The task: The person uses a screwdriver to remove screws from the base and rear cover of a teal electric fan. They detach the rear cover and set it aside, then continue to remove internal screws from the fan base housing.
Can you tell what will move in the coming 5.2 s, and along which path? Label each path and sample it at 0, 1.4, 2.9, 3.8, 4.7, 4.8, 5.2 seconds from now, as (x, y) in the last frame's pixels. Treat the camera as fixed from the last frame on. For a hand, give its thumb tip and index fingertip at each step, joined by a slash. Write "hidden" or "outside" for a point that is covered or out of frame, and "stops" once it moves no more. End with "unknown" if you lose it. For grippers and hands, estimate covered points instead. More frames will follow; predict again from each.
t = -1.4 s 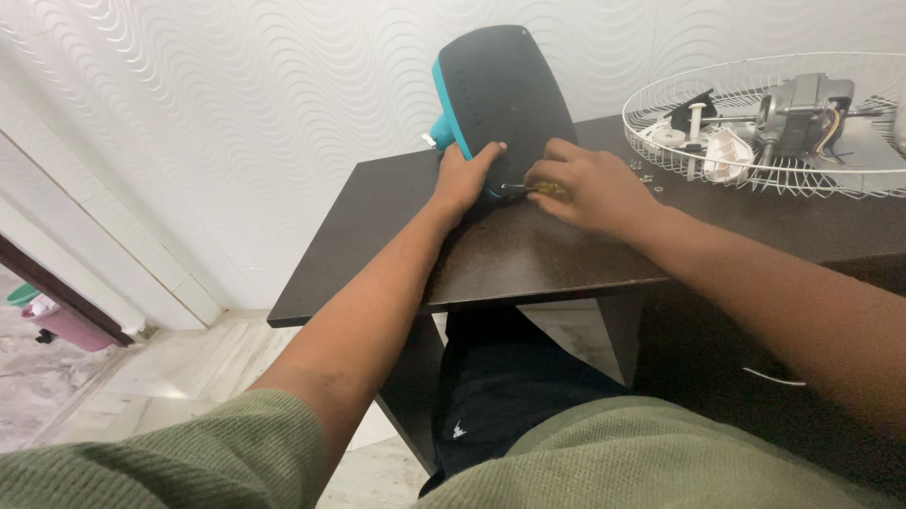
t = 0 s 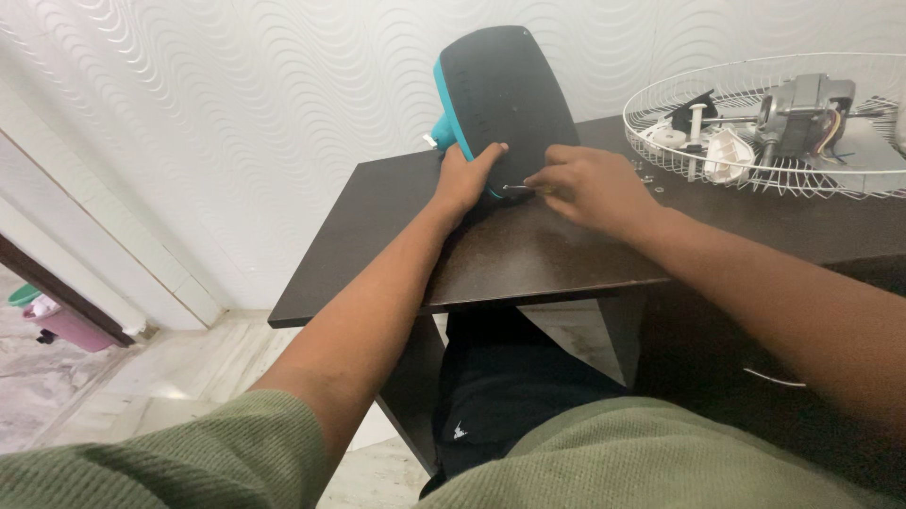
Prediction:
teal fan base with black cover: (505, 109) (506, 112) (531, 110) (531, 112) (532, 111) (531, 112) (525, 116)
yellow-handled screwdriver: (532, 187) (546, 179) (559, 175) (558, 181) (560, 182) (559, 181) (571, 171)
small silver screw: (505, 187) (505, 187) (532, 194) (533, 194) (534, 195) (535, 195) (543, 182)
left hand: (500, 146)/(496, 143) (500, 148)/(496, 148) (522, 145)/(521, 155) (524, 145)/(523, 156) (524, 147)/(523, 158) (524, 146)/(522, 157) (501, 143)/(509, 150)
right hand: (542, 199)/(531, 186) (544, 190)/(542, 175) (534, 201)/(551, 191) (535, 205)/(546, 191) (535, 203)/(542, 186) (535, 200)/(542, 186) (548, 185)/(548, 172)

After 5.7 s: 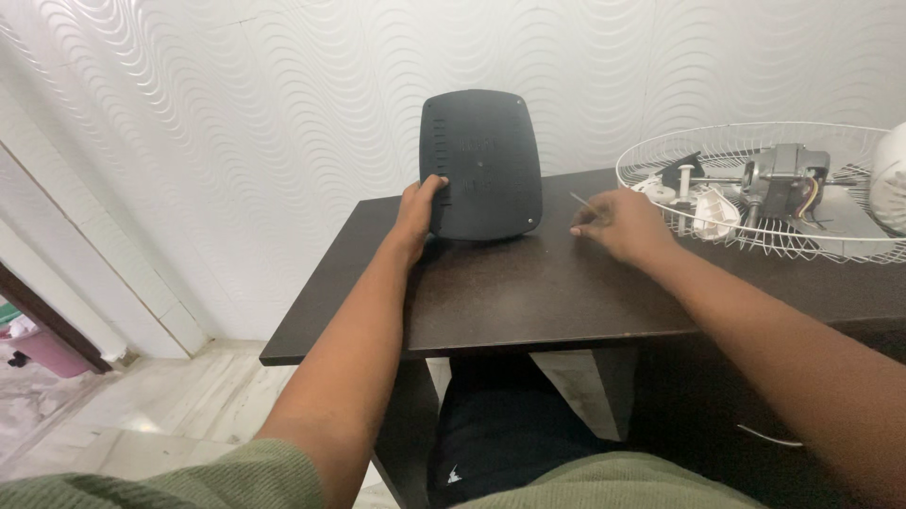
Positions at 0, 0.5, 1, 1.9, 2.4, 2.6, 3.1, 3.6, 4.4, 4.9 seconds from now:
yellow-handled screwdriver: (592, 208) (579, 221) (582, 215) (567, 204) (574, 210) (574, 214) (573, 214) (572, 216) (568, 216) (562, 217)
left hand: (441, 178)/(449, 188) (443, 173)/(457, 183) (447, 174)/(462, 184) (465, 185)/(456, 179) (469, 190)/(460, 182) stops
right hand: (575, 232)/(581, 224) (577, 235)/(584, 228) (578, 232)/(583, 222) (567, 217)/(563, 195) (568, 219)/(570, 208) (568, 221)/(567, 209) (569, 221)/(569, 210) (566, 222)/(576, 213) (566, 214)/(575, 214) (558, 220)/(561, 212)

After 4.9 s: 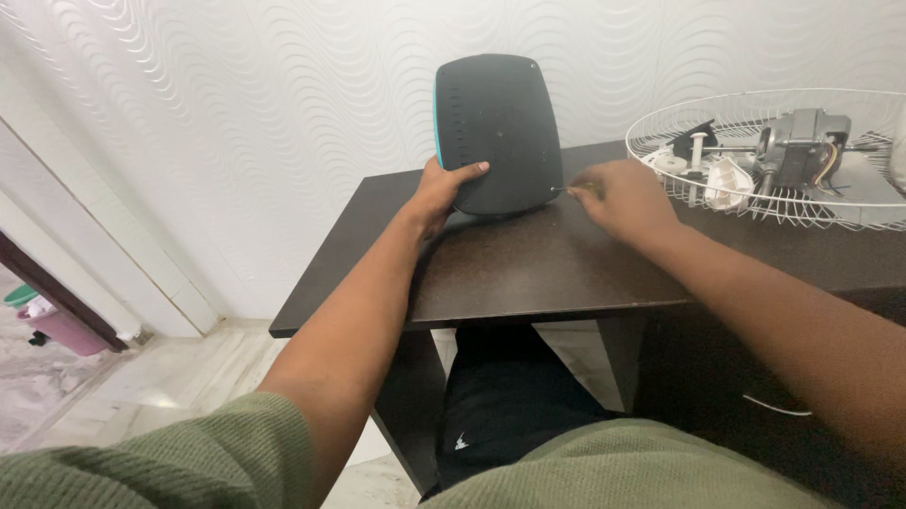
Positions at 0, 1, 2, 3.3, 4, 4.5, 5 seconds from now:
right hand: (571, 190)/(574, 183) (564, 198)/(583, 196) (570, 204)/(572, 194) (575, 200)/(584, 192) (577, 191)/(596, 182) (579, 193)/(597, 192) (572, 194)/(585, 192)

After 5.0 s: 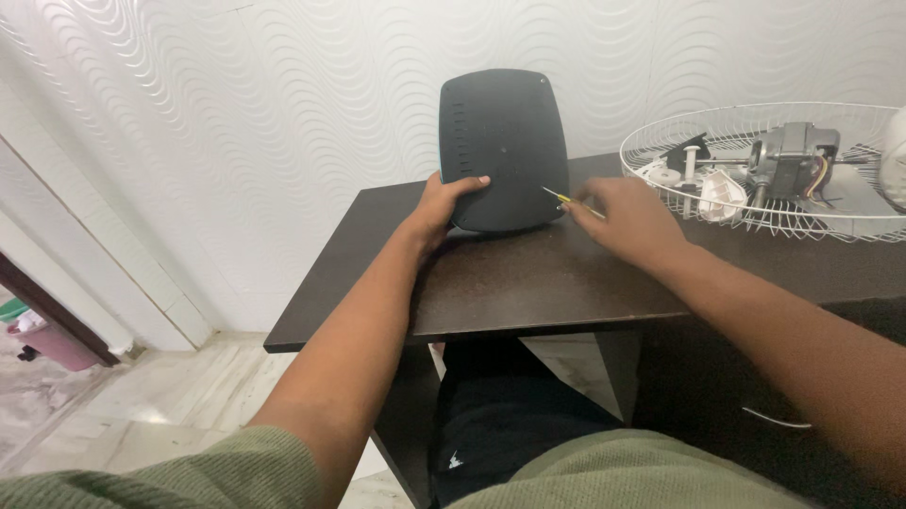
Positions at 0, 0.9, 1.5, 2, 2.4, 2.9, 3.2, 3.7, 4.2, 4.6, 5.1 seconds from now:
yellow-handled screwdriver: (569, 201) (582, 196) (586, 199) (589, 202) (588, 202) (590, 203) (588, 193) (561, 176) (558, 182) stops
right hand: (567, 206)/(580, 203) (580, 196)/(583, 193) (578, 206)/(579, 199) (578, 212)/(579, 202) (579, 211)/(581, 199) (586, 216)/(586, 205) (579, 197)/(585, 189) (556, 208)/(573, 193) (556, 209)/(567, 197) (556, 208)/(563, 195) (554, 208)/(562, 188)

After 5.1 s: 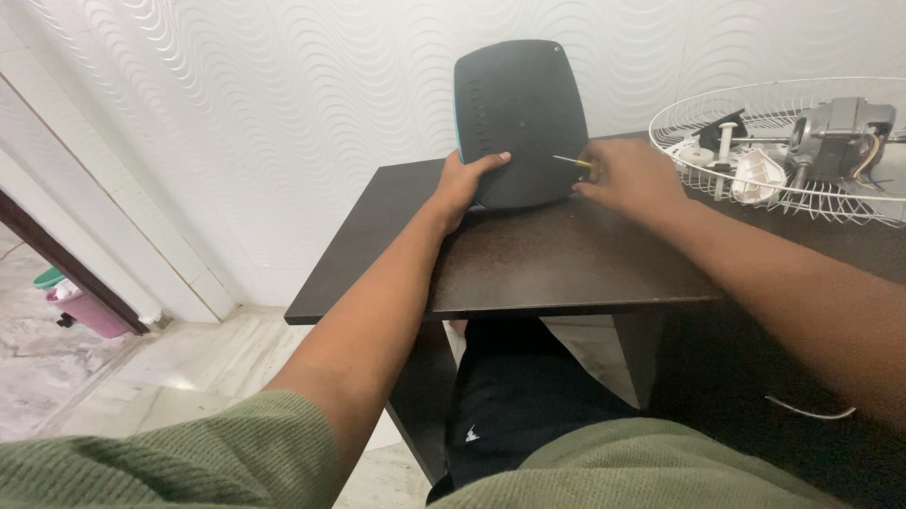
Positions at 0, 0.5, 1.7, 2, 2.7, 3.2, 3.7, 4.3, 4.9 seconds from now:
teal fan base with black cover: (520, 124) (519, 125) (521, 128) (522, 128) (497, 125) (450, 151) (466, 145) (480, 143) (483, 145)
yellow-handled screwdriver: (582, 164) (584, 154) (604, 174) (604, 174) (612, 161) (609, 151) (559, 181) (580, 183) (583, 184)
small silver screw: (575, 185) (582, 182) (610, 194) (609, 194) (607, 192) (607, 192) hidden hidden hidden
left hand: (504, 156)/(492, 149) (503, 156)/(495, 148) (500, 160)/(489, 152) (500, 159)/(489, 153) (471, 144)/(454, 144) (411, 135)/(389, 131) (441, 162)/(430, 163) (455, 160)/(443, 152) (458, 163)/(442, 153)
right hand: (580, 189)/(589, 169) (588, 178)/(595, 165) (625, 196)/(609, 191) (627, 196)/(608, 188) (622, 176)/(609, 162) (610, 169)/(604, 136) (565, 190)/(552, 176) (577, 189)/(571, 178) (577, 191)/(576, 177)

